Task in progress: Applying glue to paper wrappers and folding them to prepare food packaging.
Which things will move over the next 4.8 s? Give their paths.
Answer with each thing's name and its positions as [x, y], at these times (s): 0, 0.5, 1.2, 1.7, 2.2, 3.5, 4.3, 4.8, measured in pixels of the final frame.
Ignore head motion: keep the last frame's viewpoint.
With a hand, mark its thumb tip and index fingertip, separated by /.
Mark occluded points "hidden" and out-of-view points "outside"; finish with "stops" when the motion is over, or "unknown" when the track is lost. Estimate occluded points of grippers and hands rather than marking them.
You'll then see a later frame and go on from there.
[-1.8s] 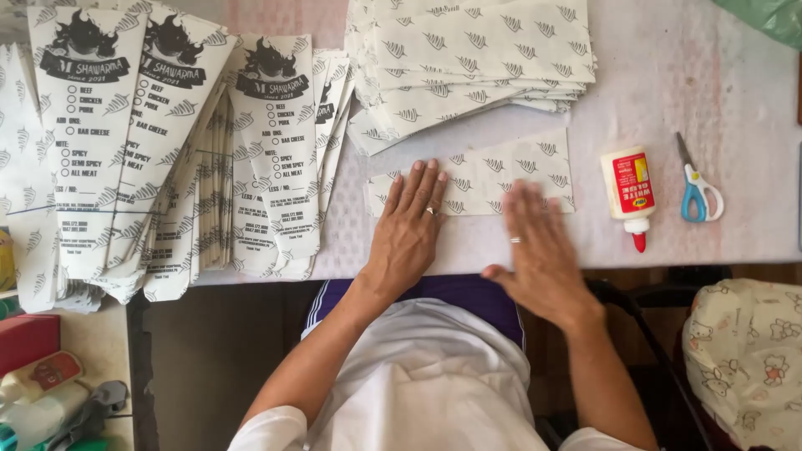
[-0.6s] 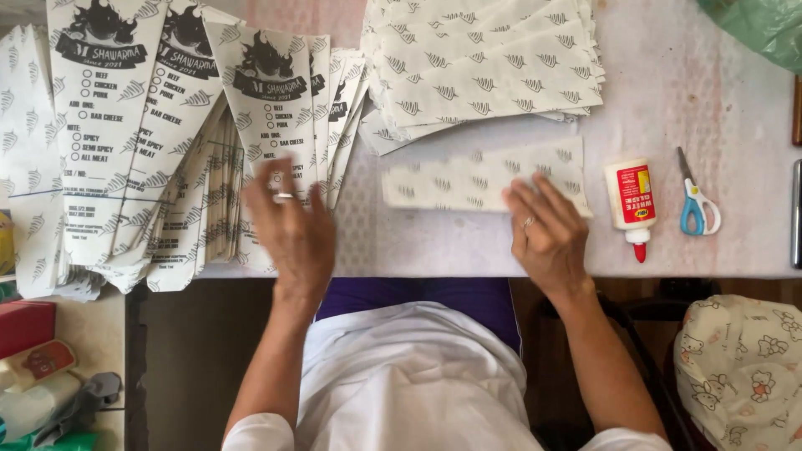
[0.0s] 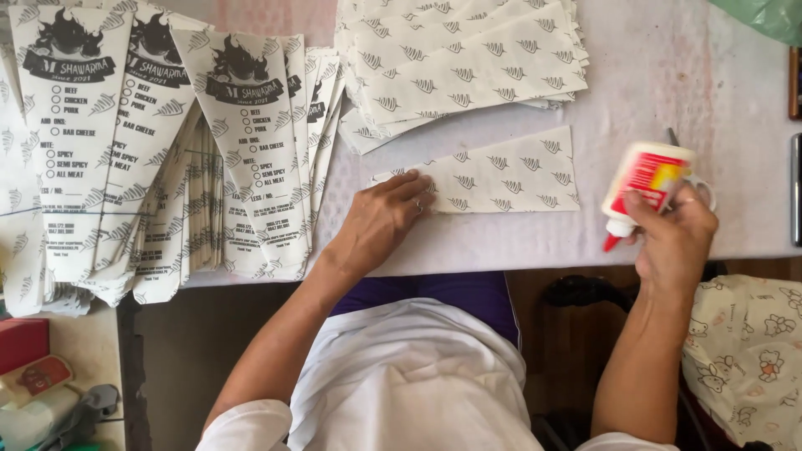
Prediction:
white glue bottle with red cap: [644, 185] [539, 205] [649, 211] [504, 204] [477, 193] [633, 194] stops
printed paper shawarma wrapper: [482, 177] [480, 175] [483, 175] [478, 172] [472, 164] [467, 176] [477, 177] [475, 231]
left hand: [427, 207]/[430, 200] [418, 181]/[414, 179] [418, 177]/[415, 179] [411, 166]/[411, 167] [413, 175]/[415, 171] [417, 239]/[427, 211] [503, 272]/[463, 168] [427, 275]/[441, 274]
right hand: [628, 191]/[647, 204] [524, 214]/[557, 199] [640, 208]/[684, 192] [489, 209]/[527, 190] [482, 196]/[508, 182] [494, 189]/[493, 144] [544, 180]/[574, 124] [501, 108]/[494, 68]

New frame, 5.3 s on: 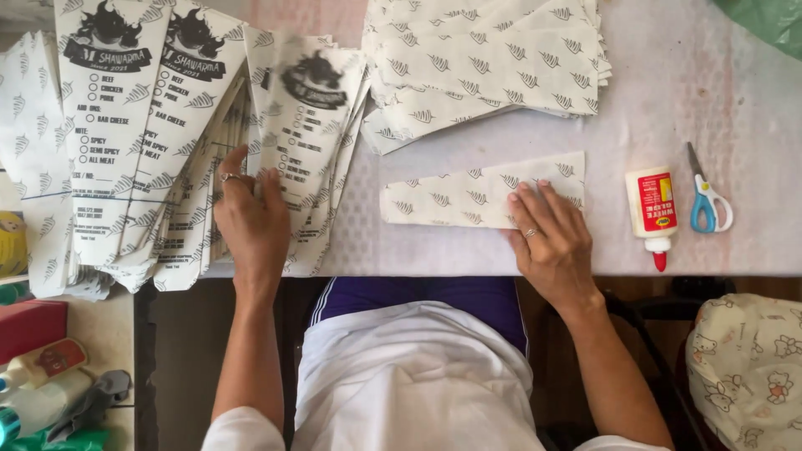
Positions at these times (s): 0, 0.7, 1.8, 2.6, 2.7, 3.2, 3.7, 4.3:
white glue bottle with red cap: [653, 209] [690, 222] [662, 242] [457, 221] [451, 217] [645, 213] [649, 222] [649, 222]
left hand: [263, 179]/[244, 156] [446, 225]/[444, 211] [438, 192]/[429, 191] [434, 175]/[430, 176] [434, 176]/[431, 175] [437, 225]/[431, 224] [434, 227]/[435, 226] [425, 244]/[438, 233]
right hand: [501, 225]/[510, 198] [680, 218]/[705, 207] [649, 235]/[683, 234] [440, 234]/[469, 217] [437, 231]/[466, 211] [652, 210]/[680, 190] [554, 225]/[550, 224] [538, 259]/[528, 224]

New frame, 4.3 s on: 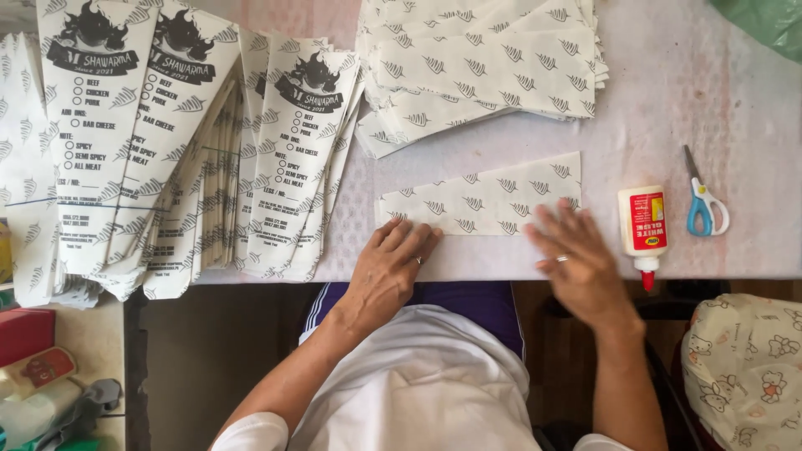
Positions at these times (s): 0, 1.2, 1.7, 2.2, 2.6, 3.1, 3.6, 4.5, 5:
white glue bottle with red cap: [644, 227] [644, 227] [644, 227] [644, 216] [679, 223] [558, 223] [689, 235] [475, 220] [648, 208]
printed paper shawarma wrapper: [482, 200] [487, 202] [417, 199] [301, 153] stops
printed paper shawarma wrapper: [486, 69] [486, 69] [519, 103] [492, 191] [498, 191] [497, 189] [495, 188] [499, 175] [490, 192]
left hand: [421, 249]/[434, 238] [500, 297]/[487, 199] [386, 238]/[366, 191] [400, 199]/[395, 174] [451, 218]/[450, 211] [440, 193]/[438, 197] [441, 191]/[430, 200] [434, 174]/[434, 174] [449, 223]/[451, 215]
right hand: [535, 264]/[525, 228] [521, 150]/[552, 103] [542, 138]/[535, 123] [634, 216]/[670, 190] [686, 215]/[682, 220] [545, 230]/[582, 222] [686, 229]/[722, 250] [470, 226]/[501, 215] [663, 201]/[690, 192]

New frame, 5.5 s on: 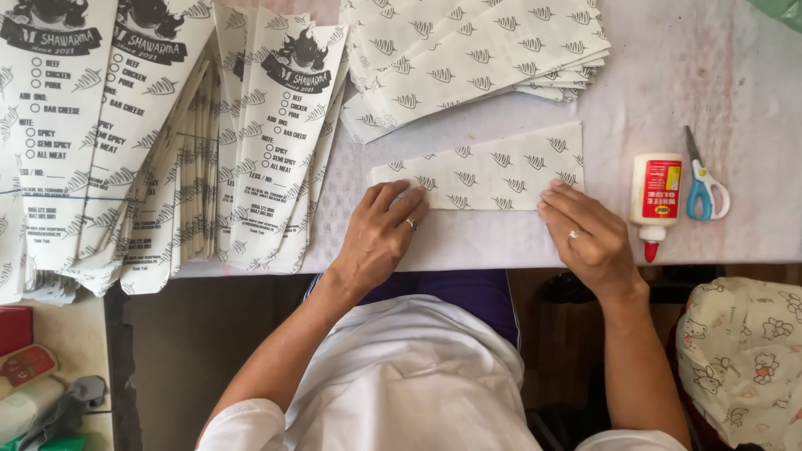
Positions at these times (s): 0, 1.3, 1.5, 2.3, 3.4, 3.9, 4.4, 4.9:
white glue bottle with red cap: [657, 197] [657, 197] [657, 197] [657, 197] [657, 197] [657, 197] [661, 183] [674, 208]
printed paper shawarma wrapper: [482, 174] [481, 174] [478, 172] [475, 174] [473, 231] [258, 119] [265, 112] [265, 112]
printed paper shawarma wrapper: [482, 60] [482, 60] [482, 60] [482, 60] [482, 60] [495, 84] [498, 174] [500, 167]
left hand: [421, 210]/[424, 207] [436, 227]/[451, 213] [440, 226]/[445, 219] [386, 198]/[367, 167] [433, 257]/[441, 241] [250, 155]/[226, 138] [446, 209]/[444, 190] [443, 184]/[434, 196]
right hand: [541, 203]/[535, 206] [483, 195]/[496, 196] [499, 197]/[516, 139] [497, 201]/[565, 110] [591, 142]/[605, 107] [521, 97]/[511, 86] [640, 200]/[683, 171] [646, 227]/[690, 190]

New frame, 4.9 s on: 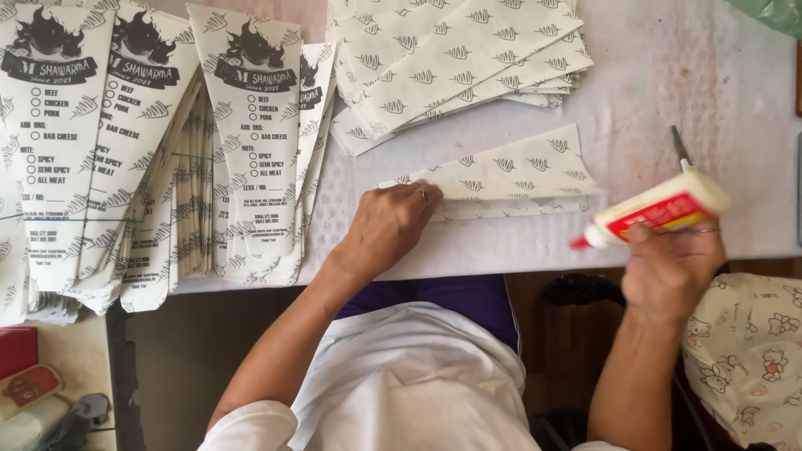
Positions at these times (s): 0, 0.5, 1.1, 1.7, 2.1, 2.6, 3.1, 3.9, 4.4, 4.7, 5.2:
white glue bottle with red cap: [654, 210] [571, 212] [665, 213] [482, 213] [542, 199] [651, 190] stops
printed paper shawarma wrapper: [486, 175] [486, 175] [492, 176] [489, 166] [478, 176] [480, 182] [481, 180] [491, 177] [485, 184] [488, 217] [298, 131]
printed paper shawarma wrapper: hidden hidden hidden hidden hidden [461, 55] [461, 55] [461, 55] [461, 55] [452, 48] [487, 165]
left hand: [433, 193]/[424, 206] [425, 186]/[424, 187] [427, 181]/[426, 189] [413, 168]/[415, 169] [426, 192]/[429, 185] [426, 217]/[433, 219] [437, 232]/[439, 224] [518, 220]/[491, 156] [495, 273]/[447, 166] [485, 282]/[475, 211] [270, 181]/[265, 185]
right hand: [634, 228]/[675, 190] [546, 220]/[590, 211] [649, 211]/[697, 208] [462, 224]/[501, 207] [544, 209]/[573, 190] [613, 186]/[613, 183] [533, 200]/[531, 199] [528, 193]/[563, 130] [519, 172]/[570, 93] [492, 95]/[476, 44] [510, 173]/[491, 168]

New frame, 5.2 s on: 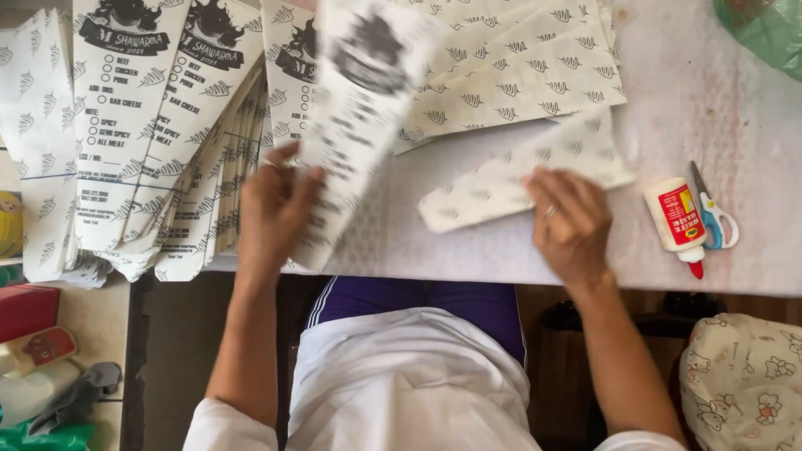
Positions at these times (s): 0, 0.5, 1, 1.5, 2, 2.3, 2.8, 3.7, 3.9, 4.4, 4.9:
white glue bottle with red cap: [677, 219] [678, 214] [653, 241] [637, 231] [677, 236] [598, 225] [468, 213] [669, 226] stops
printed paper shawarma wrapper: [351, 125] [329, 129] stops
printed paper shawarma wrapper: [526, 175] [529, 197] [515, 188] [516, 188] [518, 188] [519, 184] [519, 171] [507, 188] stops
left hand: [320, 169]/[310, 174] [474, 242]/[471, 220] [456, 207]/[453, 212] [449, 193]/[438, 201] [451, 192]/[443, 196] [450, 186]/[442, 194] [441, 175]/[442, 176] [455, 213]/[457, 218] [456, 215]/[458, 218] [457, 234]/[459, 214] [452, 231]/[453, 211]
right hand: [545, 187]/[527, 180] [660, 226]/[712, 199] [639, 248]/[687, 222] [622, 234]/[657, 227] [666, 235]/[715, 218] [589, 230]/[615, 219] [450, 227]/[482, 205] [561, 224]/[559, 223] [564, 221]/[561, 224] [539, 243]/[541, 221] [521, 215]/[531, 165]

